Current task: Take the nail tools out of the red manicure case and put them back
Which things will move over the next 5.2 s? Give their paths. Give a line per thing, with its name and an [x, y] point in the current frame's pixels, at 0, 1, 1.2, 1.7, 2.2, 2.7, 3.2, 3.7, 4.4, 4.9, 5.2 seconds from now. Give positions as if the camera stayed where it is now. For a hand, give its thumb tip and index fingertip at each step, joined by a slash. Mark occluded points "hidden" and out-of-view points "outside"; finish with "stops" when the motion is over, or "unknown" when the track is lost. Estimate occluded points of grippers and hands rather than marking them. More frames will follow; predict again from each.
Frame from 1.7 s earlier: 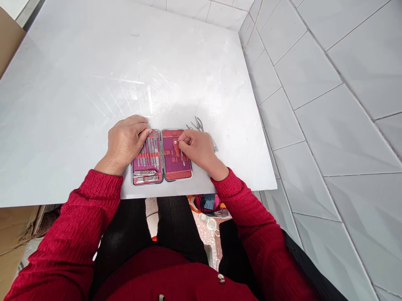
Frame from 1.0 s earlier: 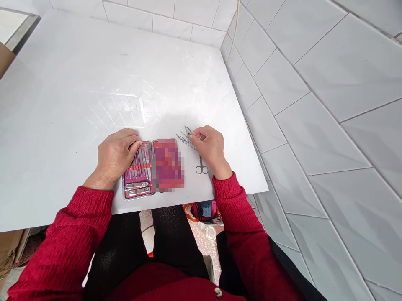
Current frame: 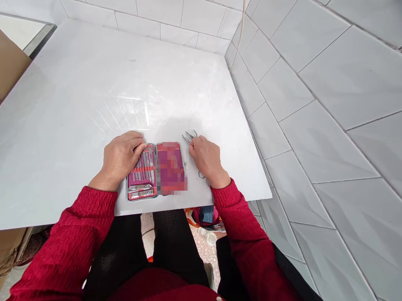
thin steel manicure pick: [188, 141] [178, 158] [177, 158] [179, 156] [181, 152] [180, 153] [179, 154] [180, 153] [181, 151] [182, 151] [181, 158]
right hand: [194, 145]/[192, 151] [179, 146]/[178, 142] [179, 146]/[178, 142] [181, 146]/[181, 143] [185, 142]/[186, 139] [182, 144]/[182, 141] [183, 143]/[185, 140] [183, 143]/[184, 140] [185, 142]/[184, 140] [185, 141]/[186, 139] [182, 144]/[182, 141]

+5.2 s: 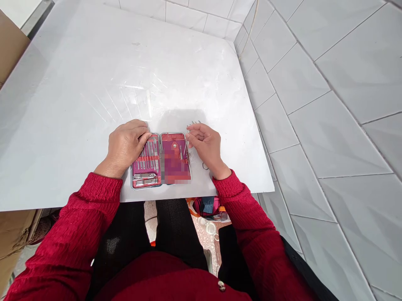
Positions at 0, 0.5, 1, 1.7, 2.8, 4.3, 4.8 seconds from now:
thin steel manicure pick: [185, 148] [185, 150] [184, 151] [184, 154] [183, 156] hidden hidden
right hand: [186, 134]/[187, 131] [185, 136]/[184, 134] [185, 137]/[184, 134] [184, 143]/[180, 141] [181, 143]/[178, 147] [204, 134]/[201, 138] [210, 131]/[206, 136]

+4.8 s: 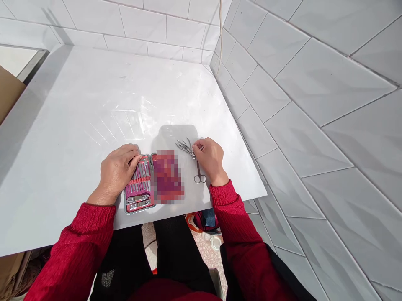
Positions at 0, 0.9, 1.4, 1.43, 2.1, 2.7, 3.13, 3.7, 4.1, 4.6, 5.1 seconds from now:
steel tweezers: [186, 145] [185, 146] [182, 145] [180, 145] [169, 157] [174, 155] [176, 167] [176, 169] [176, 169] [176, 171] hidden
right hand: [198, 146]/[195, 151] [190, 151]/[193, 155] [188, 148]/[188, 150] [185, 150]/[185, 150] [171, 159]/[165, 159] [172, 155]/[178, 161] [173, 160]/[181, 168] [172, 167]/[182, 171] [170, 158]/[169, 159] [172, 161]/[172, 165] [191, 145]/[190, 147]

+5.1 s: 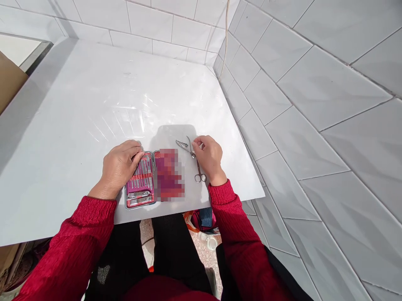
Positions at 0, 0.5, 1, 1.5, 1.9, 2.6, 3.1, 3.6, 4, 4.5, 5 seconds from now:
steel cuticle nipper: [187, 147] [184, 146] [185, 146] [182, 150] [177, 154] [173, 150] [170, 159] [168, 163] [170, 162] [166, 165] [166, 165]
slim steel nail file: hidden hidden hidden hidden hidden hidden hidden [181, 142] [181, 142] [181, 143] [173, 148]
left hand: [142, 151]/[144, 155] [142, 151]/[144, 156] [142, 151]/[144, 156] [143, 152]/[145, 155] [154, 158]/[158, 158] [169, 166]/[169, 170] [168, 169]/[170, 169] [159, 161]/[161, 158] [158, 157]/[162, 157] [158, 156]/[162, 159] [155, 153]/[160, 155]
right hand: [193, 144]/[192, 146] [194, 148]/[193, 153] [196, 147]/[195, 153] [188, 150]/[186, 138] [181, 152]/[178, 140] [176, 149]/[172, 132] [171, 156]/[165, 142] [171, 157]/[166, 150] [174, 151]/[172, 150] [184, 145]/[183, 149] [177, 149]/[178, 150]

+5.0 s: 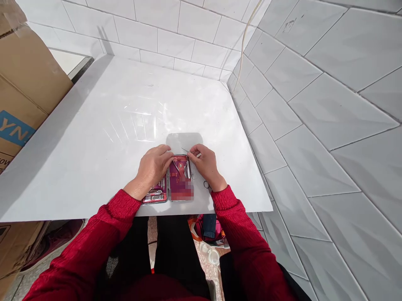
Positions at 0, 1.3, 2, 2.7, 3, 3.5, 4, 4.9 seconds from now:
slim steel nail file: [187, 152] [184, 157] [185, 157] [184, 157] stops
right hand: [190, 154]/[190, 155] [192, 160]/[190, 162] [193, 160]/[191, 162] [192, 160]/[191, 160] [189, 159]/[189, 161] [185, 157]/[184, 161] [185, 156]/[186, 158] [189, 156]/[188, 157]

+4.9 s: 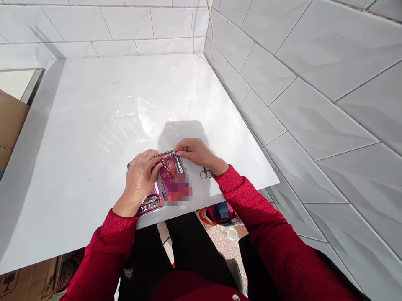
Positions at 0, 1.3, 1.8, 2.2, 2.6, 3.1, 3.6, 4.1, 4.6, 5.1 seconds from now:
small steel scissors: [205, 172] [205, 172] [204, 168] [203, 167] [205, 170] [203, 174] [202, 176] [198, 188] [187, 192] [185, 190]
left hand: [160, 163]/[166, 160] [147, 159]/[152, 157] [134, 170]/[139, 166] [134, 171]/[141, 166] [136, 171]/[143, 167] [136, 172]/[143, 167] [136, 172]/[144, 168] [136, 174]/[144, 171] [138, 175]/[145, 171] [141, 174]/[146, 171]
right hand: [176, 153]/[175, 154] [195, 137]/[194, 138] [207, 173]/[207, 174] [209, 173]/[209, 173] [211, 176]/[211, 179] [208, 179]/[209, 183] [208, 181]/[209, 184] [205, 194]/[205, 198] [196, 199]/[196, 203] [190, 197]/[192, 201]

